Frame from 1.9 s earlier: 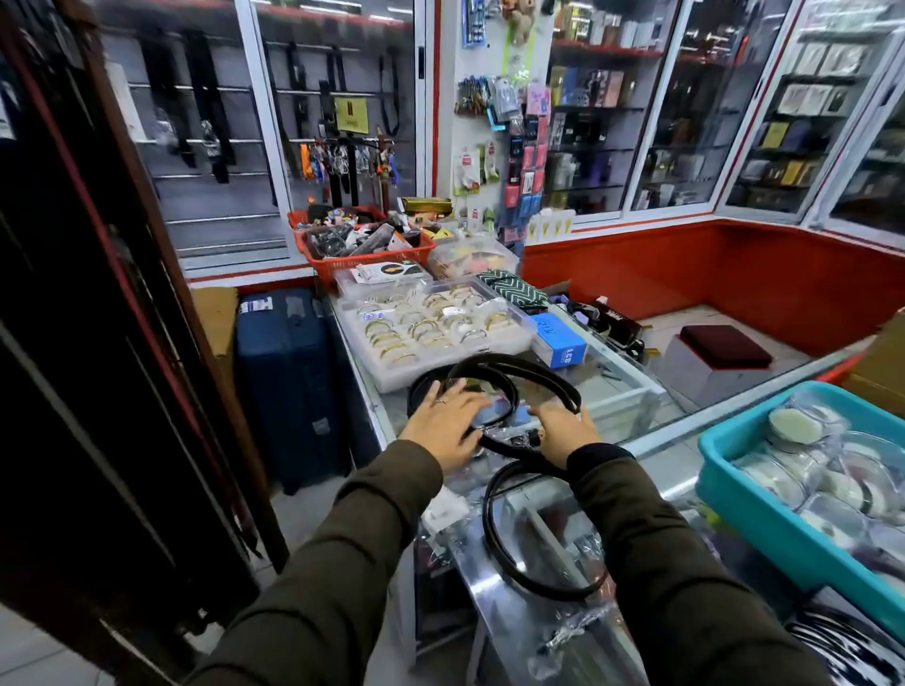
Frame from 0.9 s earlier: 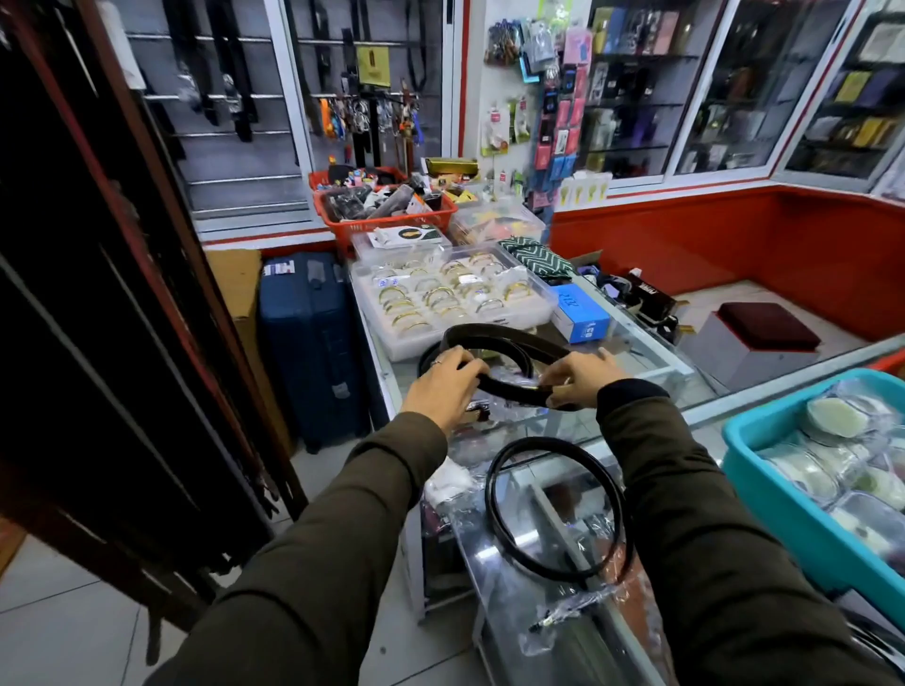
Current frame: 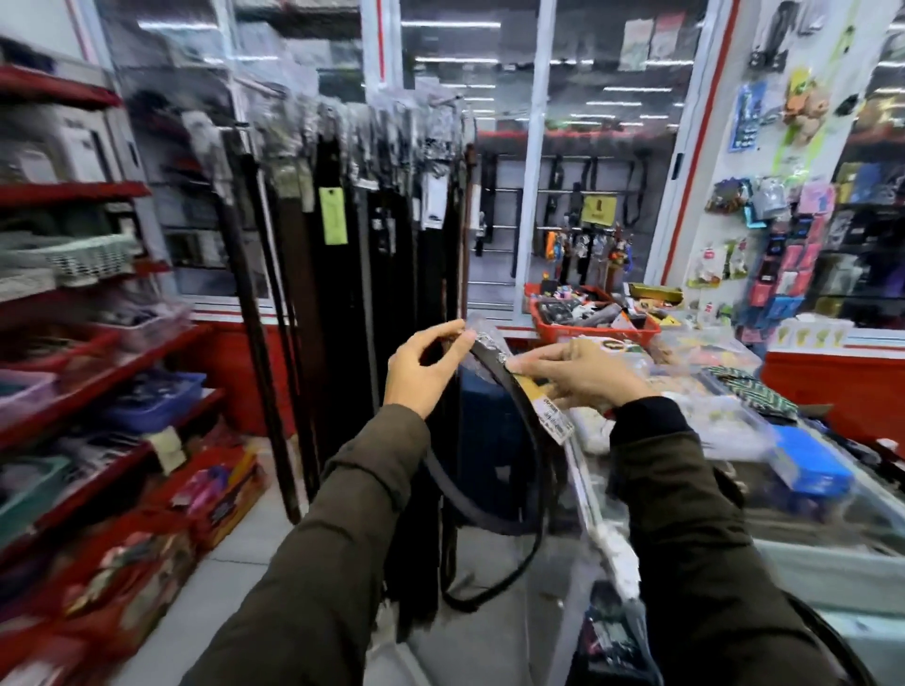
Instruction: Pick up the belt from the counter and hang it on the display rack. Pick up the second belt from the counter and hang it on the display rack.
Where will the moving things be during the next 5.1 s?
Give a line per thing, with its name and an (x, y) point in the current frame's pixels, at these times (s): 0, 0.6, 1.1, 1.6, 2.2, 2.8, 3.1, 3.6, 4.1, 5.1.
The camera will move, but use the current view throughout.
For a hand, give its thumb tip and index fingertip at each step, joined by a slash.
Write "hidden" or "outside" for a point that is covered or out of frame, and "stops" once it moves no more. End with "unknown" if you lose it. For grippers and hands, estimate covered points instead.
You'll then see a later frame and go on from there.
dark leather belt with yellow tag: (523, 467) (358, 460) (284, 345) (253, 318) (286, 326) (291, 350) stops
thin black belt with yellow tag: (827, 639) (827, 639) (827, 639) (827, 639) (827, 639) (827, 639) (827, 639) (778, 663) (774, 670) (460, 531)
left hand: (471, 336)/(468, 329) (316, 282)/(320, 272) (229, 121)/(232, 118) (208, 86)/(220, 102) (236, 138)/(237, 127) (405, 330)/(400, 289) (529, 419)/(526, 378) (719, 654)/(728, 614) outside/(731, 685) (460, 417)/(462, 409)
right hand: (510, 366)/(508, 371) (348, 287)/(345, 280) (268, 132)/(269, 134) (238, 93)/(242, 113) (277, 143)/(283, 140) (450, 320)/(460, 285) (570, 421)/(580, 388) outside/(756, 677) outside (490, 418)/(486, 411)

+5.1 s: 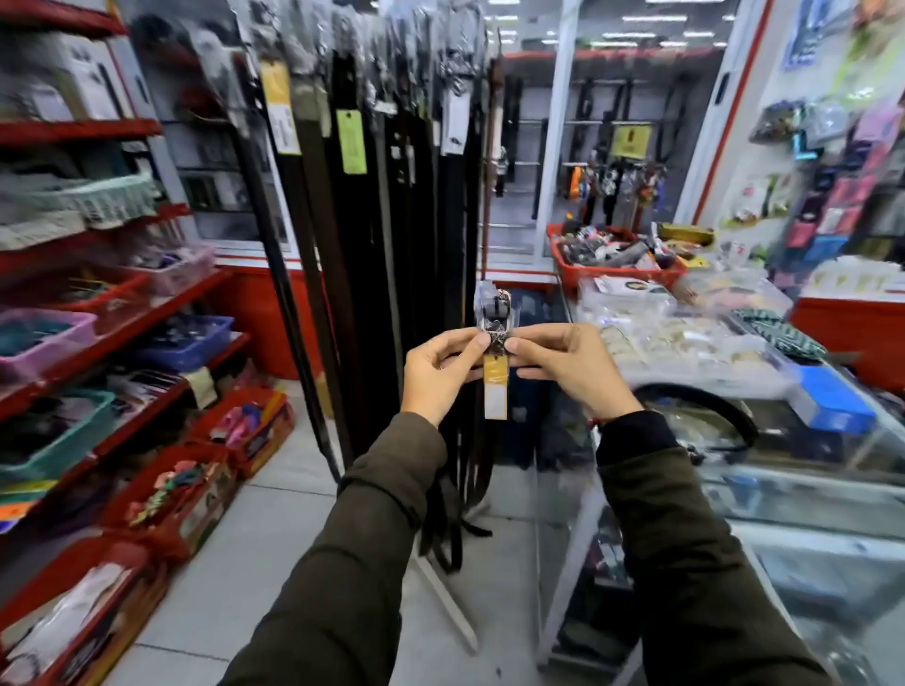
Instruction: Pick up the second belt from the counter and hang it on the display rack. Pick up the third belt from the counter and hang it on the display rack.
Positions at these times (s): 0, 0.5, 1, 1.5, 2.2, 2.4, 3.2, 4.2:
thin black belt with yellow tag: (481, 446) (370, 346) (280, 234) (284, 234) (299, 254) (311, 275) stops
left hand: (482, 343)/(484, 336) (356, 167)/(360, 159) outside (246, 17)/(245, 21) (262, 71)/(246, 39) (313, 129)/(299, 77) (601, 378)/(600, 344) (651, 439)/(652, 433)
right hand: (512, 343)/(507, 338) (384, 170)/(377, 161) outside (268, 11)/(274, 3) (325, 68)/(317, 50) (374, 120)/(379, 87) (669, 396)/(672, 362) (692, 455)/(692, 453)

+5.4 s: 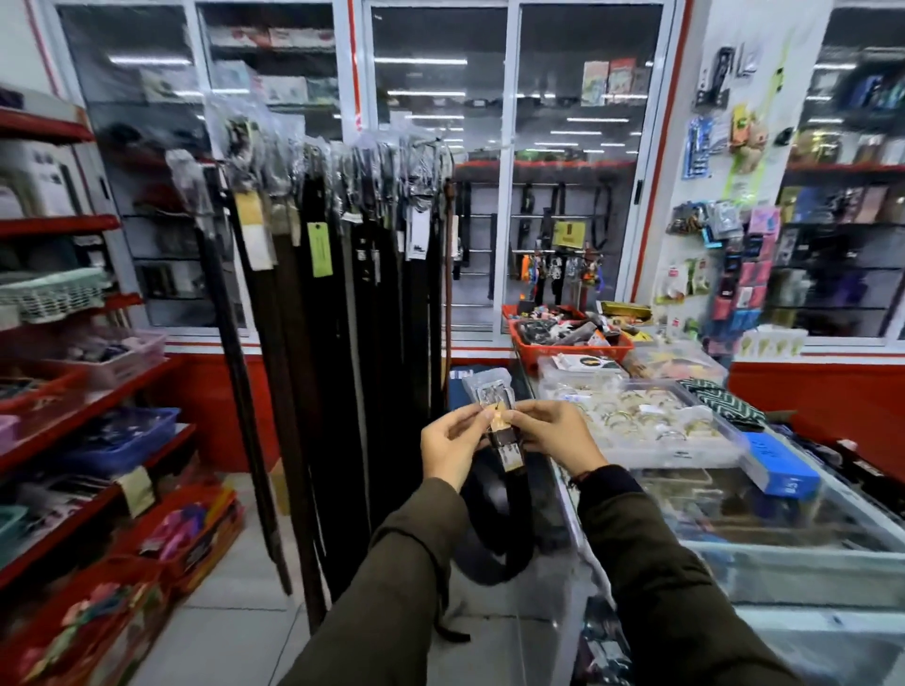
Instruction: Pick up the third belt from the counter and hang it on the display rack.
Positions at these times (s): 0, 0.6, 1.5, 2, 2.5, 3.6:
wide black belt with wrapped buckle: (506, 509) (439, 383) (441, 314) (434, 315) stops
left hand: (488, 415)/(481, 409) (429, 250)/(427, 245) (424, 177)/(404, 160) (420, 222)/(416, 178) (396, 231)/(392, 182) (267, 253)/(263, 201)
right hand: (506, 415)/(507, 413) (457, 243)/(455, 237) (468, 179)/(462, 168) (436, 229)/(444, 185) (431, 229)/(444, 188) (296, 278)/(297, 224)

